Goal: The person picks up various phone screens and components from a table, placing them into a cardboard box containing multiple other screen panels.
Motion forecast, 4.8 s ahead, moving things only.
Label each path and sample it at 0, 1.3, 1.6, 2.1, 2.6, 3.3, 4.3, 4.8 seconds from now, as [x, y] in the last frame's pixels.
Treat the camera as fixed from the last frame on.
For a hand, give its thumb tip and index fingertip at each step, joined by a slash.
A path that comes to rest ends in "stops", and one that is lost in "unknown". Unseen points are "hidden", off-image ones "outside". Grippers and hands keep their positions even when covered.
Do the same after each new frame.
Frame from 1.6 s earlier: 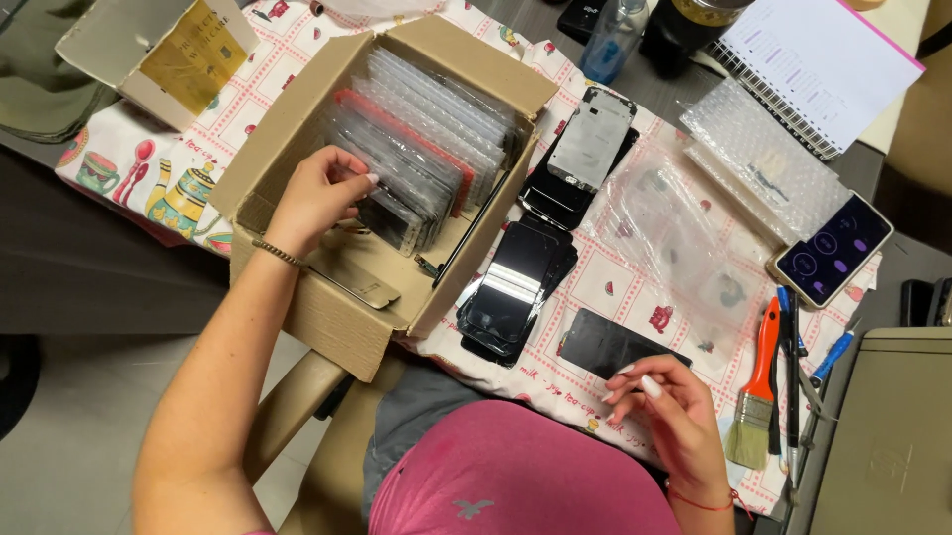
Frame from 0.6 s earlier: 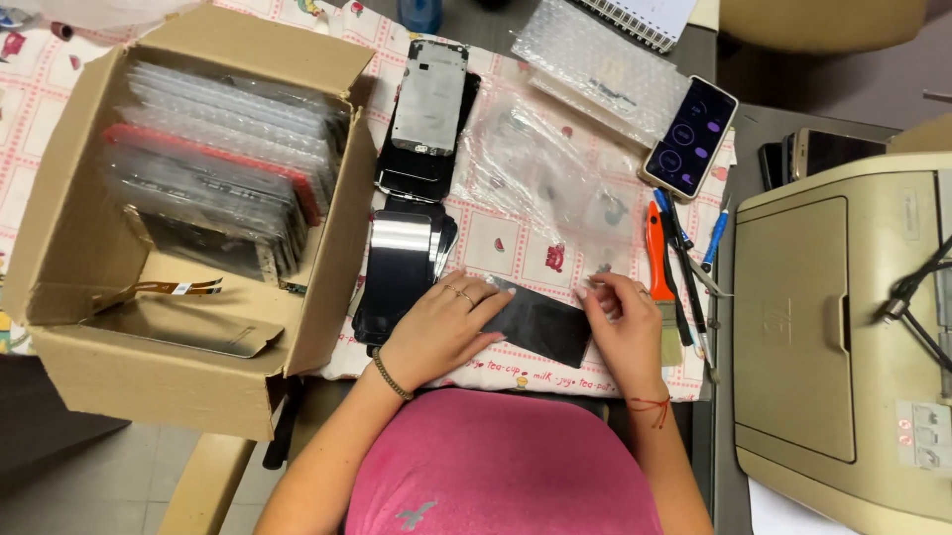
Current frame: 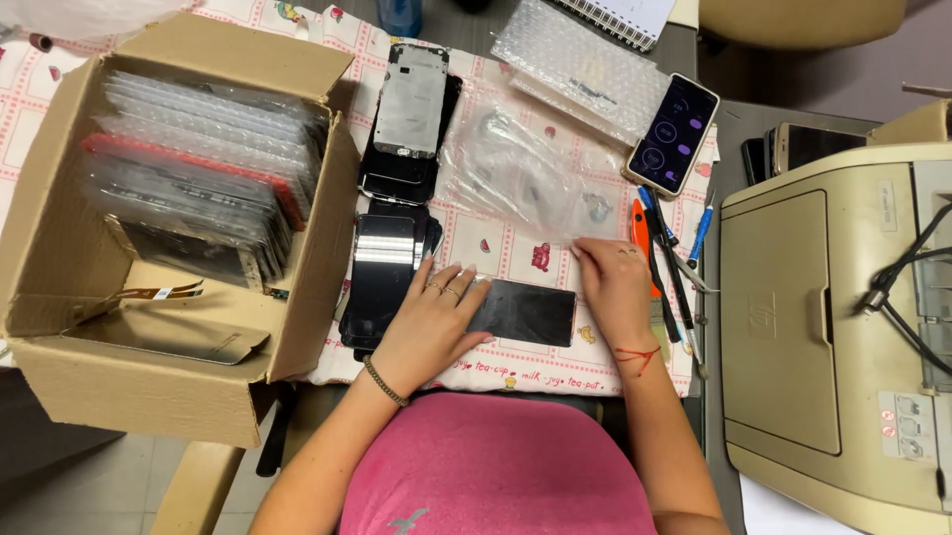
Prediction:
black phone screen panel: [515, 311] [515, 310] [523, 316] [684, 275] [675, 275] [690, 265] [636, 267] [645, 277]
clear plastic sleeve: [513, 175] [431, 292] [412, 330] [484, 333] [506, 346] [508, 357] stops
left hand: [490, 336]/[487, 281] [426, 298]/[413, 255] [394, 299]/[391, 286] [491, 322]/[474, 291] [510, 333]/[499, 303] [503, 326]/[510, 323] [518, 343]/[515, 337] [504, 332]/[506, 321]
right hand: [582, 254]/[575, 246] [543, 347]/[564, 285] [548, 334]/[576, 306] [775, 253]/[778, 253] [775, 254]/[793, 265] [796, 245]/[816, 243] [740, 242]/[754, 248] [739, 248]/[755, 248]

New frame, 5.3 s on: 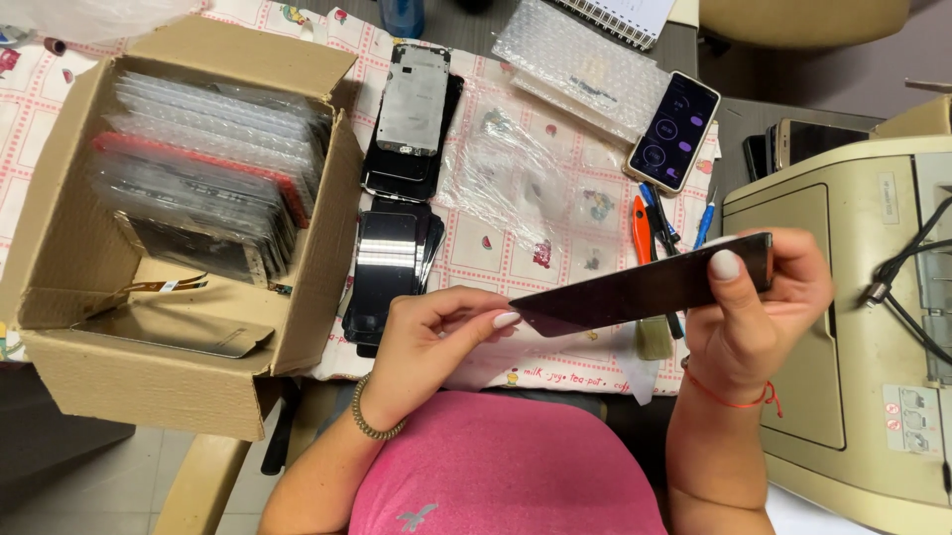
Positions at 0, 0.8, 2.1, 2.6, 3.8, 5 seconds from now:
black phone screen panel: [644, 287] [608, 316] [620, 417] [642, 427] [575, 369] [529, 302]
clear plastic sleeve: [503, 342] [492, 339] [481, 362] [495, 373] [501, 358] [553, 287]
left hand: [501, 319]/[509, 308] [507, 339]/[515, 311] [543, 403]/[545, 373] [523, 422]/[525, 408] [531, 370]/[501, 340] [520, 295]/[513, 282]
right hand: [724, 259]/[742, 255] [693, 297]/[701, 292] [673, 420]/[643, 464] [686, 530]/[664, 500] [659, 381]/[587, 353] [556, 359]/[650, 234]

